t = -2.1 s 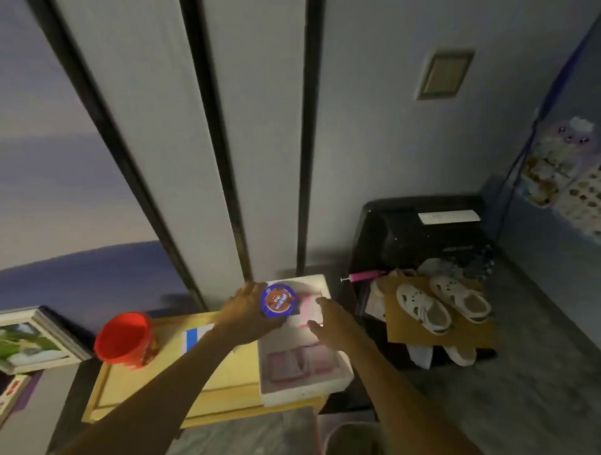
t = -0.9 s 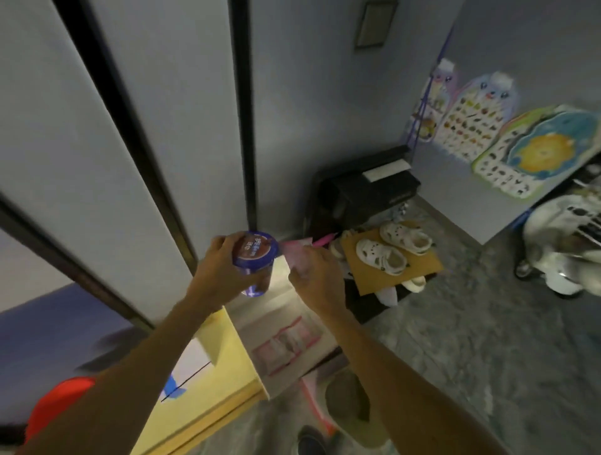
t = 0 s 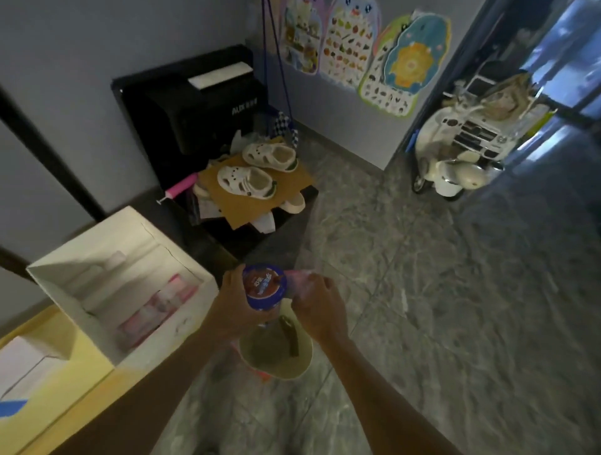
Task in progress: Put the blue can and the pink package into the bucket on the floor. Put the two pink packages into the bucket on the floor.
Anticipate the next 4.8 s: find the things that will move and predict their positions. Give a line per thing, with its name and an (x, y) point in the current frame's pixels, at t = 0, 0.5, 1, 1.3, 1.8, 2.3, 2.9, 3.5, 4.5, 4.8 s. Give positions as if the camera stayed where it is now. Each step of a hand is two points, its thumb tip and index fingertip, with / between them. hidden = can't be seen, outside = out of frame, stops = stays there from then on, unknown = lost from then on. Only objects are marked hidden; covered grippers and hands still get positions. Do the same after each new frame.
blue can: (264, 287) (264, 337) stops
pink package: (299, 283) (288, 334) (281, 355) stops
pink package: (143, 322) (143, 322) (143, 322) (143, 322) (143, 322) (143, 322) (143, 322) (151, 311) (235, 235) (294, 273)
pink package: (175, 294) (175, 294) (175, 294) (175, 294) (175, 294) (175, 294) (175, 294) (160, 292) (290, 214) (338, 263)
left hand: (281, 313)/(246, 264) (279, 356)/(257, 322) (276, 351)/(261, 321) (283, 312)/(264, 276) (155, 166)/(110, 120) outside (142, 295)/(107, 294) (164, 306)/(159, 305) (232, 254)/(219, 202) (284, 292)/(275, 256)
right hand: (292, 288)/(298, 278) (287, 340)/(293, 331) (286, 342)/(297, 330) (302, 312)/(328, 281) (302, 195)/(329, 149) (112, 208)/(139, 155) (135, 286)/(151, 257) (159, 301)/(166, 284) (280, 230)/(294, 197) (323, 279)/(333, 253)

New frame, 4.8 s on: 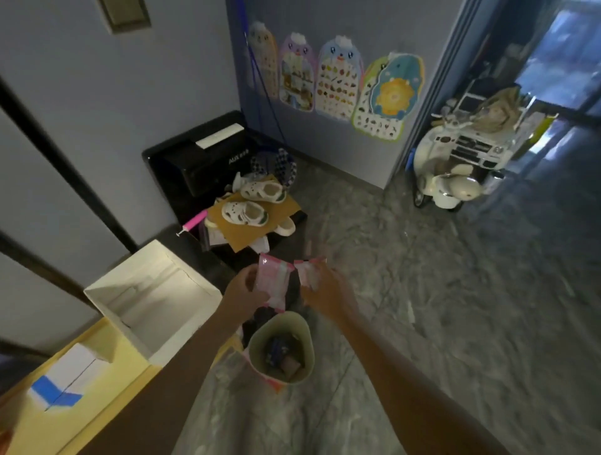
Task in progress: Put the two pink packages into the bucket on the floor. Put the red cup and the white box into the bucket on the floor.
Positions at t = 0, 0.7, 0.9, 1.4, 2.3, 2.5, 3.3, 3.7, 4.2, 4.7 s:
pink package: (272, 281) (273, 347) (273, 355) (271, 363) stops
pink package: (308, 272) (293, 356) (289, 361) (290, 368) stops
small white box with blue stripe: (68, 377) (68, 377) (68, 377) (68, 377) (68, 377) (68, 377) (68, 377) (57, 386) (28, 379) outside
left hand: (268, 297)/(262, 270) (279, 352)/(273, 340) (282, 351)/(271, 335) (274, 286)/(255, 248) outside outside outside outside outside outside
right hand: (300, 286)/(309, 265) (284, 356)/(294, 346) (287, 355)/(297, 341) (300, 283)/(327, 255) (38, 195)/(108, 113) outside outside (42, 418)/(48, 367) (25, 404)/(27, 358) outside

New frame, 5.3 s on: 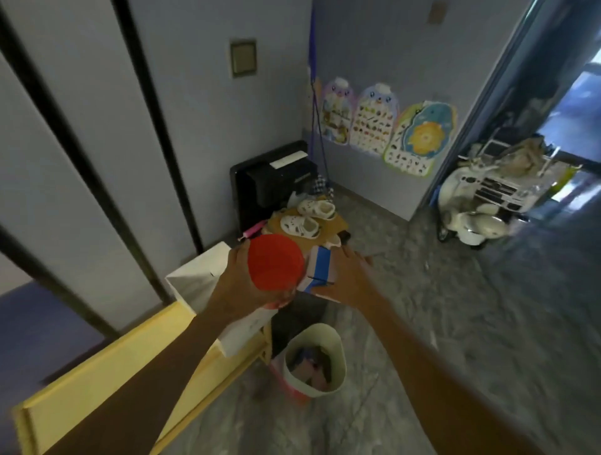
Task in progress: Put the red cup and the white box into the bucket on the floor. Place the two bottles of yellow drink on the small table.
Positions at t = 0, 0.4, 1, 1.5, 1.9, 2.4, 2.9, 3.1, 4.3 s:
red cup: (275, 264) (321, 311) (300, 353) (302, 365) stops
small white box with blue stripe: (320, 269) (353, 314) (332, 361) (329, 366) stops
left hand: (293, 299)/(256, 241) (347, 334)/(306, 287) (318, 370)/(293, 340) (318, 346)/(295, 322) (330, 277)/(311, 243) (318, 195)/(286, 153) (126, 248)/(45, 191) outside unknown
right hand: (307, 286)/(330, 247) (349, 328)/(363, 298) (324, 375)/(321, 349) (321, 345)/(334, 322) (358, 278)/(379, 254) (377, 198)/(406, 153) (237, 203)/(250, 133) (40, 320)/(54, 194) unknown

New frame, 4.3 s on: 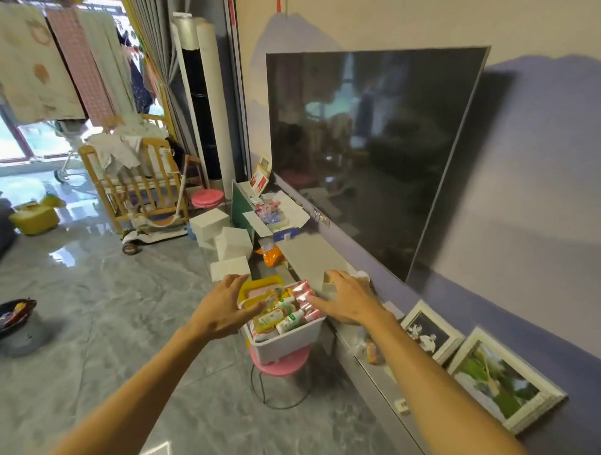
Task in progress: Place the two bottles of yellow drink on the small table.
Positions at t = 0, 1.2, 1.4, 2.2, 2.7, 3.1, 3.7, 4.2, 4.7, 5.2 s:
bottle of yellow drink: (262, 302) (262, 302) (271, 297) (280, 260) (375, 255) (593, 428) outside outside outside outside
bottle of yellow drink: (272, 318) (272, 318) (278, 314) (294, 267) (398, 273) outside outside outside outside outside
left hand: (269, 300)/(248, 273) (273, 297)/(267, 289) (273, 306)/(266, 294) (272, 275)/(277, 259) (368, 285)/(378, 254) outside/(598, 412) outside outside outside outside
right hand: (308, 297)/(325, 274) (267, 301)/(280, 314) (267, 306)/(282, 319) (280, 273)/(295, 278) (382, 282)/(410, 298) outside outside outside outside outside

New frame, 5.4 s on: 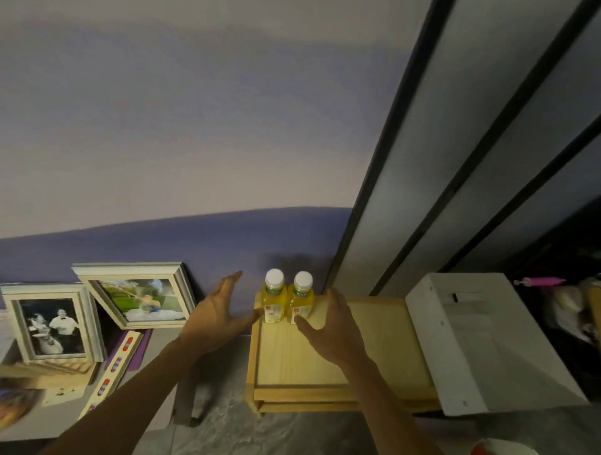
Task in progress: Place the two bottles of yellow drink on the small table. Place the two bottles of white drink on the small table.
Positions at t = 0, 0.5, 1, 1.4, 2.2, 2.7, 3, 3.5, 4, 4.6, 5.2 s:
left hand: (266, 310)/(242, 268) (154, 246)/(120, 138) unknown
right hand: (295, 314)/(325, 286) (249, 248)/(332, 164) unknown

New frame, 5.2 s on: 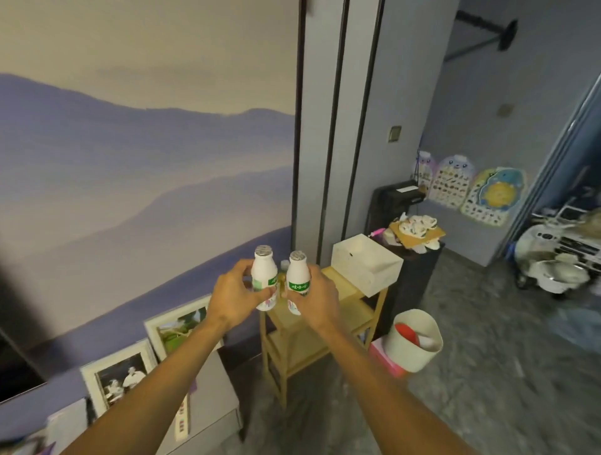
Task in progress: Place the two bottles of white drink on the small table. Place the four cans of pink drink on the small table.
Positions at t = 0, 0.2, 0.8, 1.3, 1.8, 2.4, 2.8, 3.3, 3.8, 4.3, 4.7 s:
bottle of white drink: (264, 277) (280, 268) (285, 262) (281, 290) (279, 297) (283, 292) (283, 292) (283, 292) hidden hidden hidden
bottle of white drink: (298, 281) (307, 272) (300, 259) (292, 289) (289, 295) (294, 285) (294, 285) (294, 285) hidden hidden hidden
left hand: (273, 292)/(259, 264) (289, 281)/(275, 257) (295, 270)/(281, 259) (288, 295)/(278, 286) (287, 302)/(273, 295) (277, 242)/(255, 238) (261, 199)/(234, 186) (227, 208)/(184, 201) (78, 355)/outside outside outside
right hand: (284, 291)/(302, 267) (295, 280)/(310, 260) (293, 271)/(298, 256) (289, 299)/(291, 285) (285, 304)/(289, 291) (289, 240)/(293, 225) (285, 190)/(290, 174) (257, 198)/(253, 175) (138, 298)/(117, 255) outside outside

